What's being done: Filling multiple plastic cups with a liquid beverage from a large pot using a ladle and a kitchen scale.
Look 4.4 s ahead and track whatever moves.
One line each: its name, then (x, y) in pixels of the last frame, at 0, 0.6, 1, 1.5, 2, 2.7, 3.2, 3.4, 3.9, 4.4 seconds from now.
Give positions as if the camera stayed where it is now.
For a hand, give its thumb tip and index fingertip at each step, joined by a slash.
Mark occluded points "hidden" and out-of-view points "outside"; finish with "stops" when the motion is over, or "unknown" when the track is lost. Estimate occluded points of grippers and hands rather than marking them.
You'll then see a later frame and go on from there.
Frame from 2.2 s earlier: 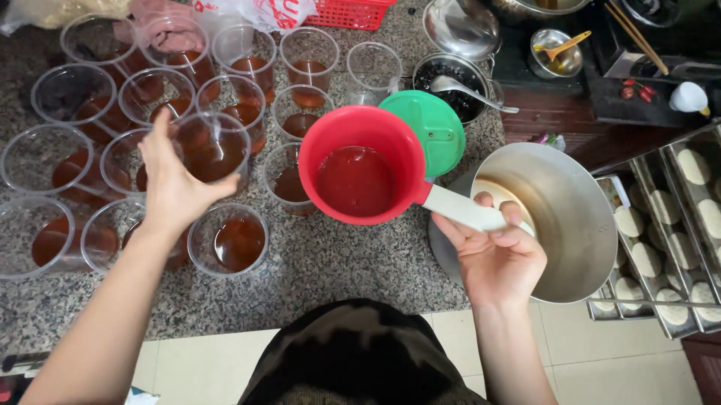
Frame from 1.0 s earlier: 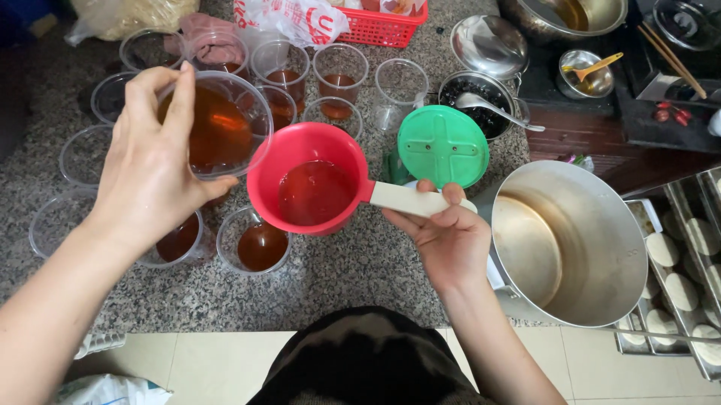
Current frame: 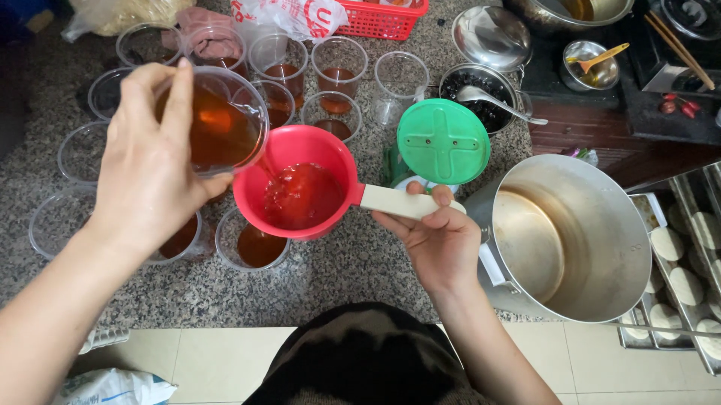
red plastic ladle with white handle: (300, 183) (382, 163) (424, 154) (412, 161) (412, 164) (421, 163) (367, 160) (350, 159) stops
clear plastic cup of tea: (214, 123) (242, 141) (264, 163) (263, 170) stops
clear plastic cup of tea: (274, 106) (274, 106) (274, 106) (274, 106) (274, 106) (283, 99) (293, 56) (303, 52) (317, 51) (297, 55)
left hand: (223, 183)/(186, 68) (263, 176)/(191, 100) (283, 190)/(223, 134) (286, 201)/(227, 148) (286, 197)/(224, 138) (290, 145)/(250, 66) (277, 138)/(274, 3) (272, 137)/outside (272, 136)/(309, 10) (273, 138)/outside
right hand: (431, 220)/(441, 200) (528, 236)/(535, 227) (567, 241)/(577, 233) (552, 239)/(560, 231) (549, 239)/(556, 233) (550, 244)/(560, 237) (503, 220)/(513, 202) (485, 214)/(495, 198) (474, 211)/(485, 196) (481, 215)/(489, 197)

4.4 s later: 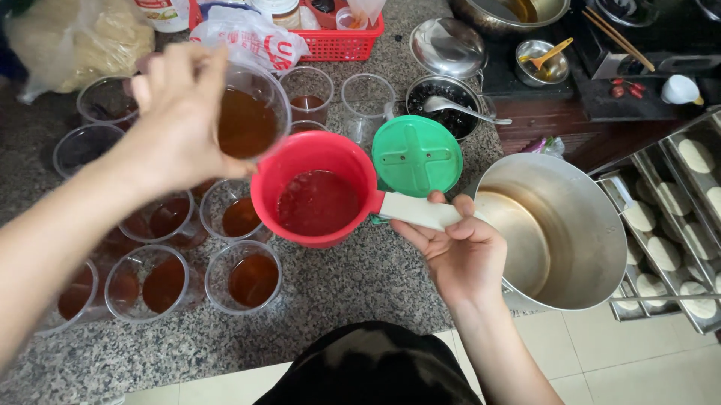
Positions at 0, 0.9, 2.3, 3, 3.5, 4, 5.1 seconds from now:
red plastic ladle with white handle: (317, 189) (460, 143) (667, 175) (622, 74) (591, 72) (577, 97) (578, 121)
clear plastic cup of tea: (242, 116) (235, 141) hidden (243, 147) stops
clear plastic cup: (367, 102) (367, 102) (430, 70) (457, 135) (450, 135) stops
left hand: (242, 181)/(223, 50) (254, 165)/(199, 111) (435, 124)/(404, 12) (479, 177)/(427, 73) (396, 235)/(365, 198) (354, 282)/(315, 247) (359, 287)/(317, 245)
right hand: (456, 229)/(461, 210) (616, 250)/(626, 248) outside outside (684, 177)/outside (691, 169)/outside (678, 176)/outside

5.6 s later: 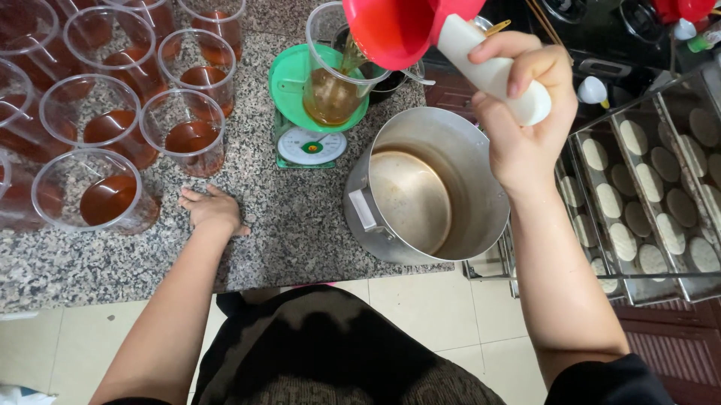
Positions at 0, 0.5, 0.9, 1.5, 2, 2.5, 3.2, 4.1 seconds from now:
red plastic ladle with white handle: (408, 25) (396, 22) (385, 19) (485, 122) (415, 187) (417, 189) (415, 197) (415, 197)
left hand: (251, 234)/(206, 185) (251, 232)/(205, 183) (251, 230)/(206, 181) (246, 238)/(206, 195) (172, 158)/(194, 147) outside outside (280, 57)/outside
right hand: (482, 97)/(515, 83) (458, 114)/(478, 124) (445, 130)/(462, 148) (567, 159)/(601, 161) (409, 196)/(427, 202) (375, 201)/(394, 198) (364, 157)/(376, 151) (383, 178)/(390, 172)

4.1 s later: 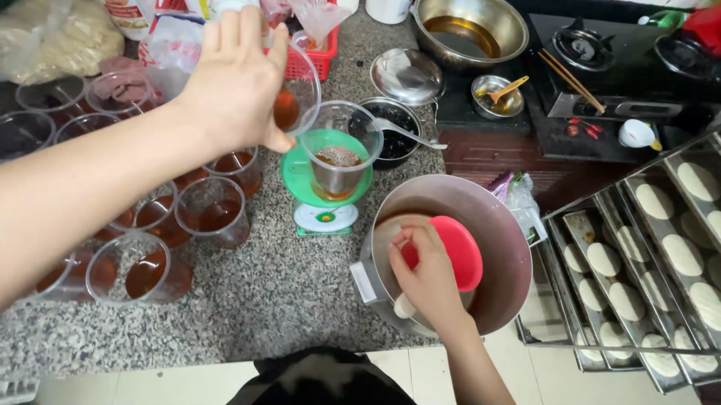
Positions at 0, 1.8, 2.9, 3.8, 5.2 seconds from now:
clear plastic cup of tea: (282, 96) hidden (166, 99) (175, 101) (175, 101)
right hand: (394, 250)/(400, 243) (373, 252)/(380, 246) (331, 247)/(338, 243) (319, 240)/(327, 236) (319, 246)/(327, 240)

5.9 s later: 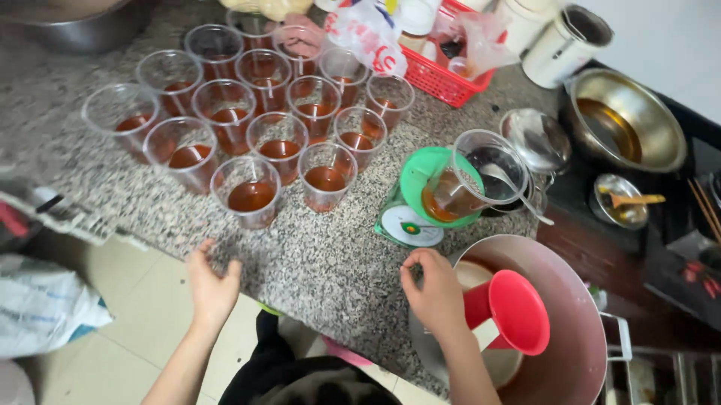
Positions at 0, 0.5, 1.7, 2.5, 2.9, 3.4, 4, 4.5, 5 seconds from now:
clear plastic cup of tea: (185, 153) (185, 153) (186, 146) (191, 137) (359, 120) (435, 110) (445, 107) (450, 107) (443, 110)
left hand: (228, 257)/(205, 241) (248, 288)/(210, 252) (211, 166)/(152, 129) (187, 161)/(169, 108) (372, 148)/(357, 57) (442, 145)/(460, 54) (444, 142)/(489, 37) (447, 144)/(489, 53) (440, 141)/(469, 63)
right hand: (403, 269)/(411, 264) (406, 256)/(412, 252) (409, 266)/(414, 262) (447, 243)/(468, 230) (411, 276)/(425, 265) stops

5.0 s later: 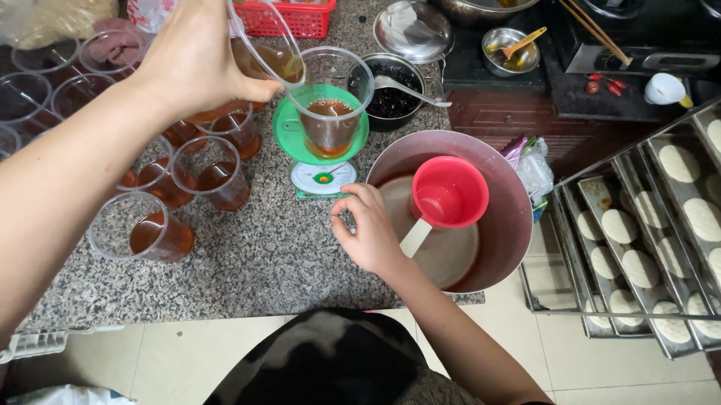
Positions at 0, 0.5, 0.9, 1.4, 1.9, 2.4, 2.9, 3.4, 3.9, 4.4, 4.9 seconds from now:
clear plastic cup: (330, 99) (330, 99) (330, 99) (330, 99) (330, 99) (386, 73) (472, 86) (467, 80) (472, 83) (460, 98) (398, 104)
clear plastic cup of tea: (255, 56) (228, 61) (36, 138) (21, 264) outside (237, 106) (329, 90) (335, 89) (335, 91) (288, 82) outside
left hand: (273, 89)/outside (253, 74)/(199, 18) (45, 145)/outside (52, 256)/outside (38, 243)/outside (259, 119)/(178, 62) (352, 109)/(290, 50) (356, 118)/(291, 51) (354, 118)/(292, 53) (312, 110)/(221, 50) (46, 241)/outside
right hand: (334, 222)/(338, 213) (334, 223)/(338, 214) (335, 228)/(339, 220) (339, 228)/(340, 221) (334, 185)/(382, 132) (379, 88)/(453, 34) (459, 102)/(541, 44) (456, 99)/(534, 43) (459, 102)/(538, 45) (448, 117)/(522, 56) (397, 126)/(456, 59)

